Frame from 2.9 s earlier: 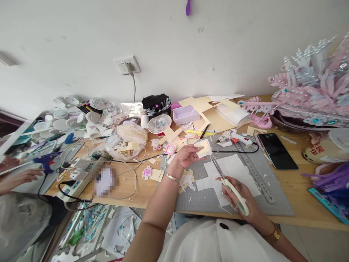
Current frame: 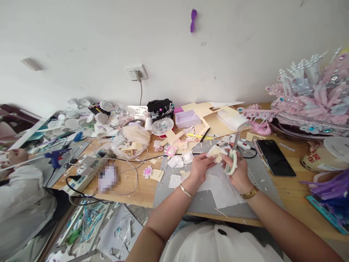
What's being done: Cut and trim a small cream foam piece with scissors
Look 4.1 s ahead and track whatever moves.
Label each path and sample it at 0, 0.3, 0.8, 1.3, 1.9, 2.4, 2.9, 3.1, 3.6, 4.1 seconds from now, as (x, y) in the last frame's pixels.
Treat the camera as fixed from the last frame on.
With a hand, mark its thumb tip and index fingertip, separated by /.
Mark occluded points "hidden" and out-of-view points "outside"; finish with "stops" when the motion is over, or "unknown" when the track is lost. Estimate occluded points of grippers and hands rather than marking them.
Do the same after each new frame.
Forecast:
white-handled scissors: (233, 150) (234, 151) (231, 154) (232, 154) (232, 176) (222, 183) stops
small cream foam piece: (216, 154) (216, 154) (214, 158) (215, 158) (204, 147) (204, 150) stops
left hand: (218, 155)/(215, 155) (220, 154)/(217, 155) (219, 158)/(215, 158) (218, 156)/(215, 158) (205, 146)/(198, 152) (205, 148)/(200, 154) stops
right hand: (220, 153)/(229, 155) (219, 154)/(228, 156) (218, 158)/(226, 153) (218, 157)/(227, 154) (225, 176)/(220, 178) (213, 189)/(213, 186) stops

